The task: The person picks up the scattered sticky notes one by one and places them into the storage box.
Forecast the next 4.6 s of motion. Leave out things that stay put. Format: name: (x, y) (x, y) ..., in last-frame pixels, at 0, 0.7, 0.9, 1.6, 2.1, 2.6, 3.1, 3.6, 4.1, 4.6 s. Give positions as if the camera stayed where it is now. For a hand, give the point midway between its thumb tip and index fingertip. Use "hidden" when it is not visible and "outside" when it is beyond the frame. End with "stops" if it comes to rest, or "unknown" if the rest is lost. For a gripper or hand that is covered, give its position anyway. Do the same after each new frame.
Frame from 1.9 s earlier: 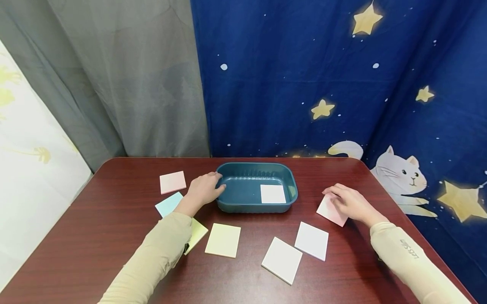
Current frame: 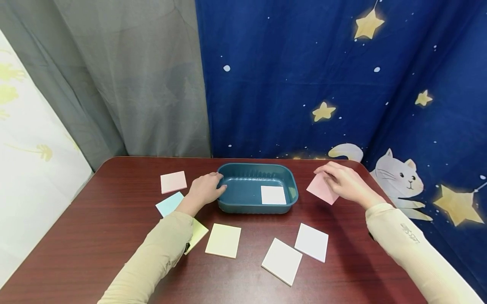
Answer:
pink sticky note pad: (323, 188) (311, 181) (307, 179) (294, 179) (287, 180) (279, 182) (278, 188) (277, 192) stops
right hand: (316, 175) (303, 169) (299, 168) (285, 167) (277, 168) (267, 171) (264, 176) (263, 181) stops

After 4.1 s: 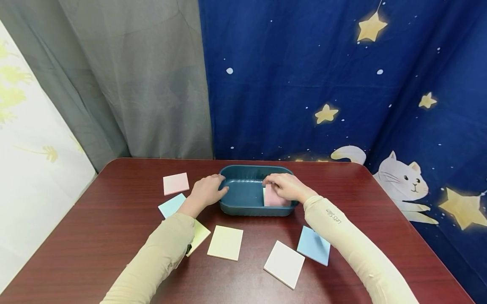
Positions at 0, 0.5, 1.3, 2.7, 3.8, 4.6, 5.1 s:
right hand: (264, 185) (263, 184) (262, 188) (267, 188) (285, 186) (298, 182) (312, 182)

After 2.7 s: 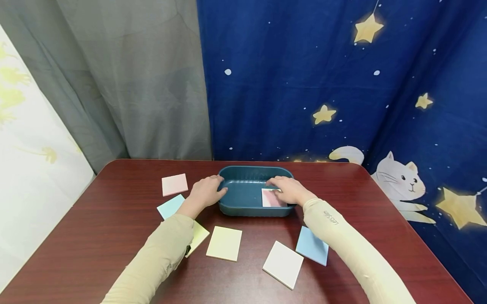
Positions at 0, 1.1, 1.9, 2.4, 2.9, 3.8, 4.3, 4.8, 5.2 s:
right hand: (266, 188) (283, 186) (296, 182) (310, 182) (317, 184) (329, 190) (327, 196) (323, 207) (320, 214)

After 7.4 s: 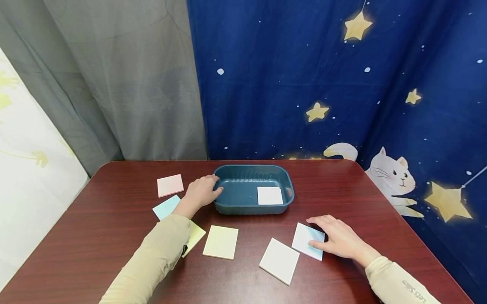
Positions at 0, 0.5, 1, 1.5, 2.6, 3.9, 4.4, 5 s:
light blue sticky note pad: (309, 241) (309, 241) (308, 241) (307, 241) (309, 236) (297, 199) (293, 191) (289, 186)
right hand: (304, 233) (302, 237) (301, 240) (299, 239) (303, 226) (290, 192) (285, 184) (281, 178)

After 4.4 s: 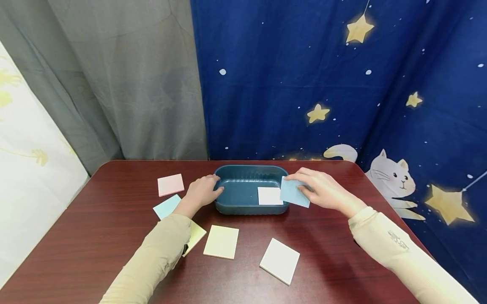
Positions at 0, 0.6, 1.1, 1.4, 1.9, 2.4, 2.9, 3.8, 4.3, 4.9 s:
light blue sticky note pad: (295, 192) (291, 186) (287, 183) (286, 182) (282, 182) (280, 182) (279, 183) (276, 185) (274, 189) (273, 193)
right hand: (287, 184) (283, 179) (279, 176) (278, 174) (274, 173) (272, 173) (271, 174) (268, 177) (265, 181) (263, 184)

